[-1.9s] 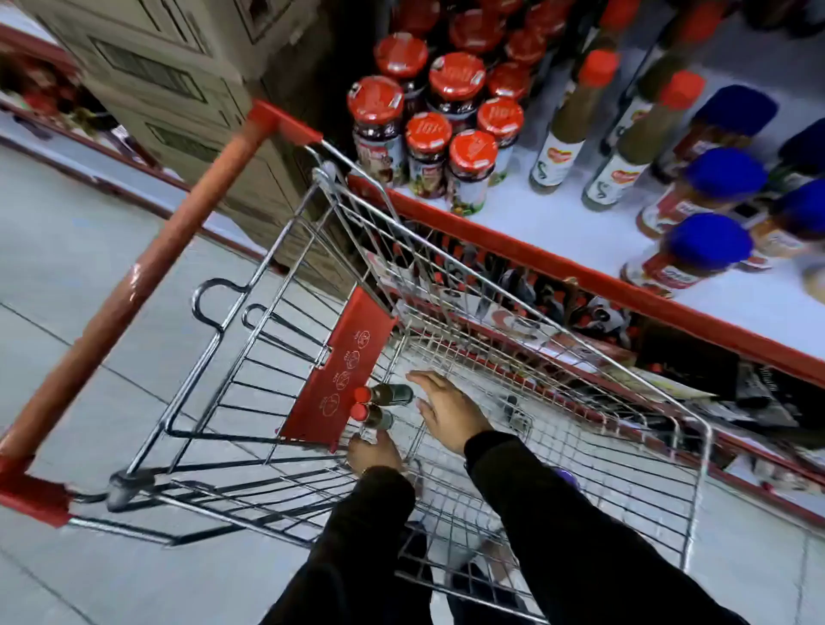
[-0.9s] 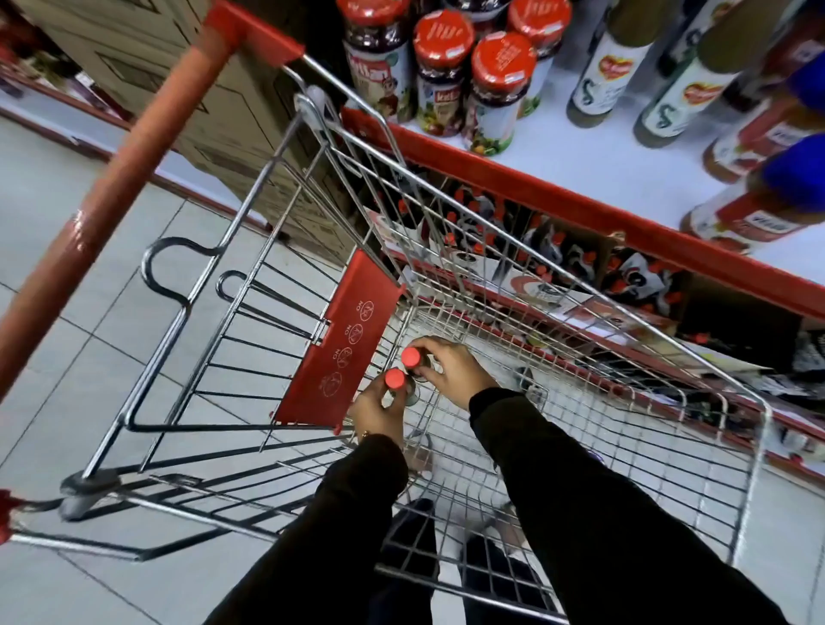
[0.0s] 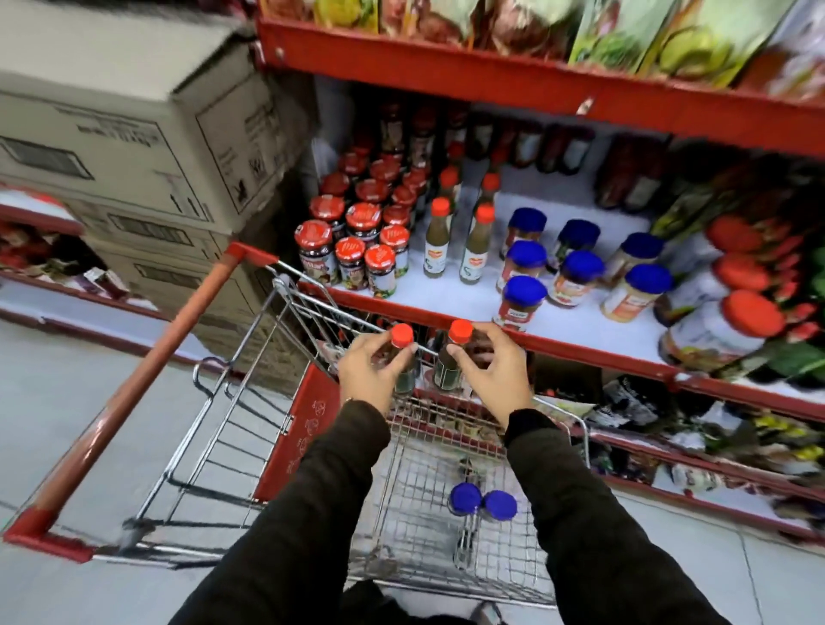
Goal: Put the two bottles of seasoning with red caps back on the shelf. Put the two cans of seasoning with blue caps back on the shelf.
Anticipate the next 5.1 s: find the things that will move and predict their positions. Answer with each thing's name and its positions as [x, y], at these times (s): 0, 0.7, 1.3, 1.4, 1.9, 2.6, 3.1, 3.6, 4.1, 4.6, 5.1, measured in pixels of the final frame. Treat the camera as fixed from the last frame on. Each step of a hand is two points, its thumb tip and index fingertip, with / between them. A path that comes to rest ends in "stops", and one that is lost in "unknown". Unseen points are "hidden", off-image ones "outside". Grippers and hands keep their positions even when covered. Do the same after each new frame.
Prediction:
green sauce bottle with red cap: [404, 360] [428, 273] stops
green sauce bottle with red cap: [452, 356] [477, 283] stops
dark jar with blue lid: [464, 499] [464, 499] [464, 499] [464, 499] [464, 499] [466, 495] [487, 454] [554, 364] [584, 310] stops
orange jar with blue lid: [498, 506] [498, 506] [498, 506] [498, 506] [498, 506] [506, 501] [541, 465] [616, 389] [649, 325] stops
left hand: [415, 347]/[399, 337] [438, 257]/[425, 249] [436, 304]/[416, 283] [445, 339]/[427, 311] [446, 490]/[448, 457] [468, 514]/[461, 484] [496, 471]/[473, 441] [569, 384]/[542, 349] [599, 326]/[579, 296] [595, 333]/[566, 301] [507, 309]/[490, 272]
right hand: [449, 346]/[462, 329] [474, 274]/[487, 263] [471, 313]/[489, 288] [468, 346]/[486, 318] [515, 512]/[515, 478] [505, 520]/[507, 492] [537, 483]/[552, 451] [613, 404]/[634, 380] [643, 332]/[665, 314] [637, 340]/[686, 309] [540, 308]/[564, 270]

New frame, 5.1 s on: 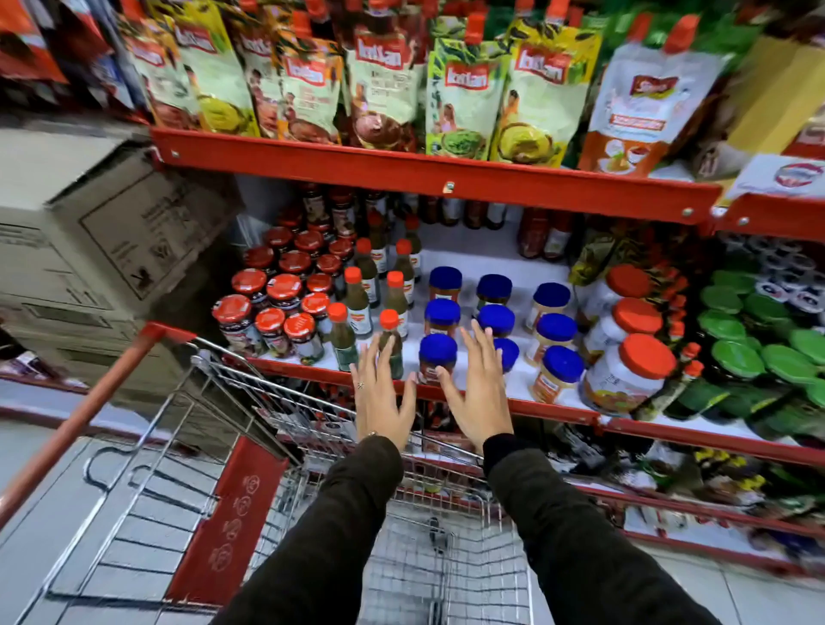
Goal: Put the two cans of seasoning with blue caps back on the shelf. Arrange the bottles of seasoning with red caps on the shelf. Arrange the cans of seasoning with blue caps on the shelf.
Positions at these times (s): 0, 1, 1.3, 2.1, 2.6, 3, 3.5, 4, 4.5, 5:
left hand: [409, 371]/[391, 336] [350, 325]/[330, 319] [338, 334]/[336, 311] [340, 333]/[336, 315] [344, 336]/[336, 320] [345, 337]/[332, 314] [429, 369]/[430, 364] [483, 365]/[494, 363] [481, 354]/[480, 353] [509, 390]/[523, 389]
right hand: [442, 367]/[464, 328] [376, 340]/[382, 318] [374, 333]/[384, 319] [379, 337]/[386, 321] [380, 341]/[387, 323] [380, 342]/[395, 317] [506, 349]/[512, 344] [532, 342]/[508, 340] [527, 357]/[506, 352] [580, 393]/[565, 391]

